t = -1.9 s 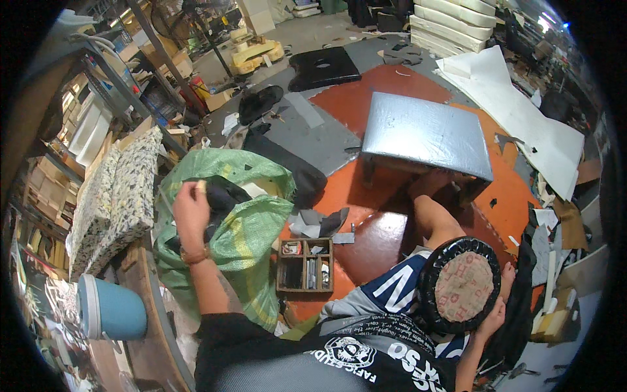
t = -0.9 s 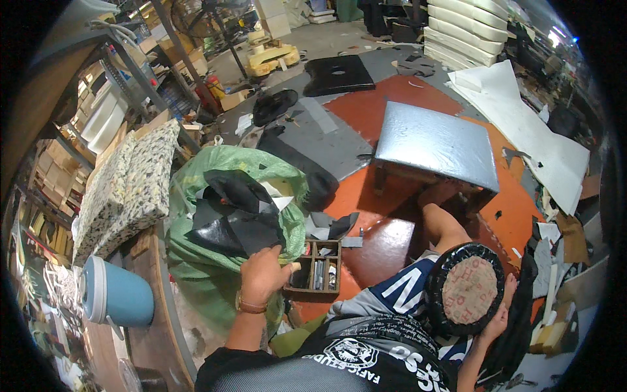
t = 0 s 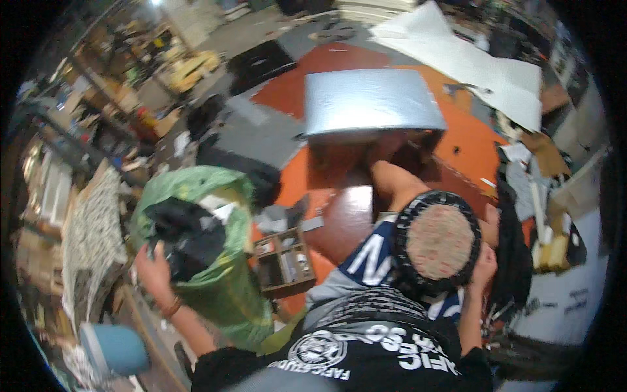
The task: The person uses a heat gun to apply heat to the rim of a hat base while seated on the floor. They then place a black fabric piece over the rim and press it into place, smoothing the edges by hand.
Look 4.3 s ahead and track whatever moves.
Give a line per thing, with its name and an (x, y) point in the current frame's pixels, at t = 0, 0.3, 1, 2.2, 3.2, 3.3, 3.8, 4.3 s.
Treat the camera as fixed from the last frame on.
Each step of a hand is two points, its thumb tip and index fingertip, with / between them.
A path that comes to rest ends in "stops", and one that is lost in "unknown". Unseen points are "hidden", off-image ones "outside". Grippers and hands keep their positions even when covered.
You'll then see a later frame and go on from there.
black fabric piece: (182, 223) (187, 222) (295, 189) (457, 266) (477, 264) (501, 263) (462, 243) (496, 269)
thin black strip: hidden hidden hidden (197, 220) (375, 226) (395, 234) (387, 237) (385, 227)
left hand: (158, 245)/(145, 247) (161, 207)/(156, 217) (310, 242)/(320, 224) (195, 223)/(191, 221) (357, 229)/(363, 224) (382, 242)/(393, 234) (378, 229)/(370, 249) (383, 226)/(388, 235)
right hand: (484, 244)/(479, 242) (486, 243)/(478, 245) (480, 245)/(501, 208) (479, 258)/(476, 258) (506, 256)/(503, 247) (525, 255)/(522, 240) (487, 237)/(485, 226) (510, 272)/(517, 268)

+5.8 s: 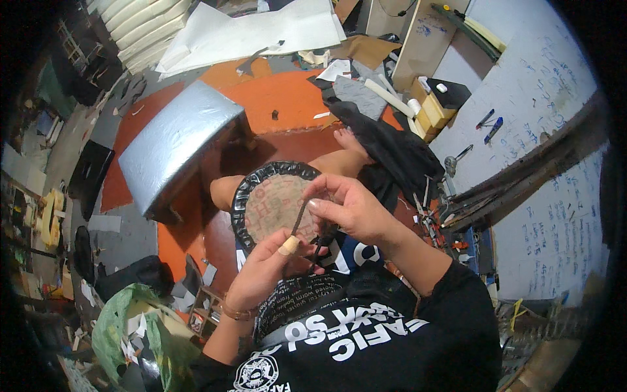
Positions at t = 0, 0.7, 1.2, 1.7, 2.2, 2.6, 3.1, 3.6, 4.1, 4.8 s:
round padded base with black rim: (277, 206) (277, 206) (277, 206) (277, 206) (280, 209) (281, 206) (230, 180) (242, 186) (283, 203) (280, 203)
thin black strip: (300, 218) (313, 228) (314, 230) (306, 230) (308, 227) (313, 219) (232, 178) (242, 185) (309, 214) (316, 219)
left hand: (291, 238)/(309, 242) (286, 236)/(289, 226) (278, 231)/(282, 220) (274, 240)/(272, 216) (315, 264)/(320, 224) (304, 255)/(314, 211) (246, 224)/(215, 173) (252, 233)/(228, 177) (309, 245)/(320, 211) (311, 226)/(315, 217)
right hand: (309, 205)/(302, 199) (347, 225)/(343, 223) (350, 231)/(350, 233) (335, 237)/(336, 220) (343, 242)/(349, 241) (337, 227)/(336, 227) (252, 181)/(252, 183) (274, 193)/(275, 165) (327, 232)/(332, 201) (330, 229)/(331, 219)

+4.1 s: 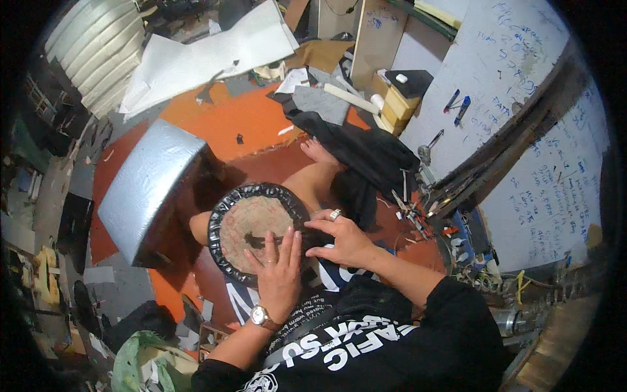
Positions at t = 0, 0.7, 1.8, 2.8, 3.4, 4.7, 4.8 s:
round padded base with black rim: (259, 232) (256, 233) (258, 232) (217, 210) (206, 210) (258, 234) (258, 235)
thin black strip: (286, 239) (294, 243) (299, 247) (219, 203) (208, 205) (282, 245) (281, 246)
left hand: (293, 269)/(296, 234) (290, 251)/(292, 241) (294, 262)/(289, 241) (231, 250)/(206, 206) (225, 248)/(191, 199) (297, 267)/(300, 237) (297, 268)/(300, 238)
right hand: (306, 254)/(306, 222) (309, 250)/(308, 241) (313, 257)/(316, 238) (241, 212)/(225, 196) (244, 220)/(240, 210) (311, 247)/(310, 235) (312, 247)/(310, 236)

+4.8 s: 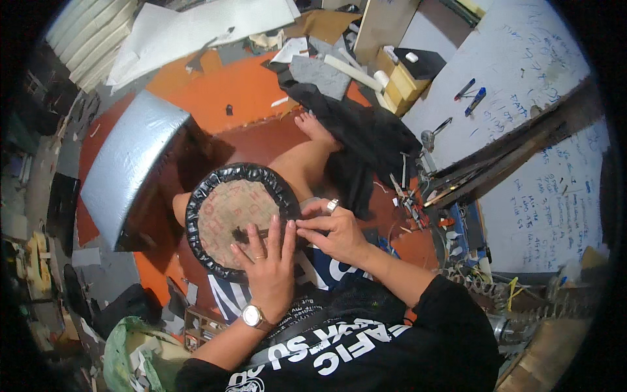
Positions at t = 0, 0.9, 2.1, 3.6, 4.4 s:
round padded base with black rim: (242, 219) (247, 220) (262, 215) stops
thin black strip: (267, 232) (269, 232) (277, 228) stops
left hand: (285, 257)/(288, 225) (283, 260)/(297, 227) (294, 258)/(305, 229) (298, 257)/(306, 238) (293, 256)/(304, 237)
right hand: (301, 235)/(300, 223) (353, 261)/(354, 258) (352, 248)/(343, 230) (359, 240)/(341, 219) (354, 237)/(347, 222)

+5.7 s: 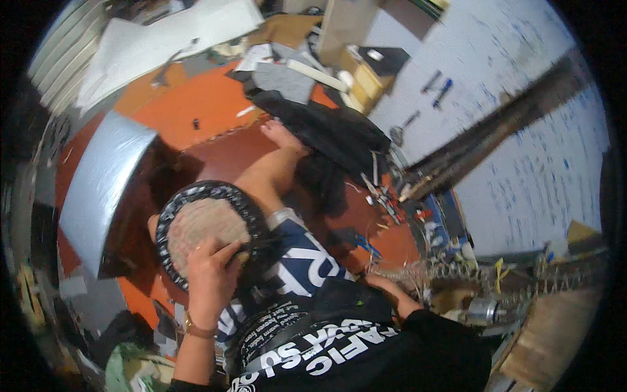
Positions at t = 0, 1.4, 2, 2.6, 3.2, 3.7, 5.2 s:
round padded base with black rim: (211, 235) (211, 229) (220, 224) (220, 232) (217, 239) (188, 227) (188, 227)
black fabric piece: (322, 184) (322, 184) (322, 184) (322, 184) (321, 176) (183, 183) (183, 245)
thin black strip: (257, 245) (255, 229) (261, 225) hidden hidden hidden hidden
metal scissors: hidden (305, 225) (285, 210) (372, 215) hidden hidden hidden
left hand: (241, 259)/(238, 244) (238, 236)/(236, 236) (247, 227)/(246, 229) (127, 284)/(124, 284) (184, 265)/(169, 246) (175, 225)/(167, 198) (191, 306)/(184, 296)
right hand: (355, 279)/(355, 264) (324, 242)/(325, 209) (310, 205)/(307, 195) (369, 239)/(377, 228) (333, 192)/(336, 191) (246, 275)/(232, 266) (290, 199)/(281, 178)

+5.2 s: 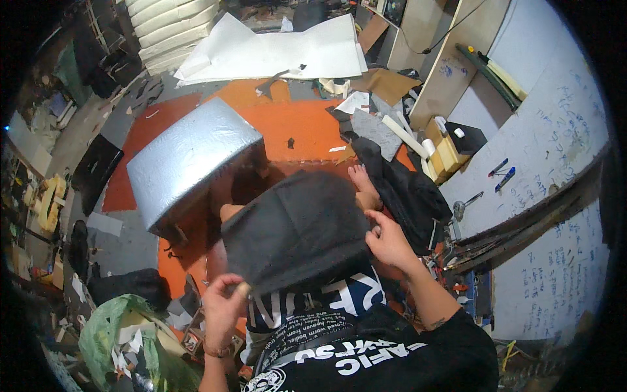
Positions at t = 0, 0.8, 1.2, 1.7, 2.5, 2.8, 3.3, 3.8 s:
black fabric piece: (297, 233) (311, 246) (309, 238) (303, 235) (311, 237) (300, 242) (335, 259) (305, 246)
left hand: (248, 291)/(243, 281) (239, 265)/(227, 252) (218, 245)/(235, 243) (232, 245)/(236, 243) (279, 285)/(268, 243) (275, 203)/(271, 189) (304, 285)/(305, 255) (240, 261)/(237, 264)
right hand: (369, 234)/(365, 215) (373, 248)/(371, 222) (353, 206)/(362, 195) (332, 208)/(327, 201) (332, 226)/(328, 220) (323, 243)/(324, 235) (317, 250)/(303, 238) (325, 204)/(323, 193)

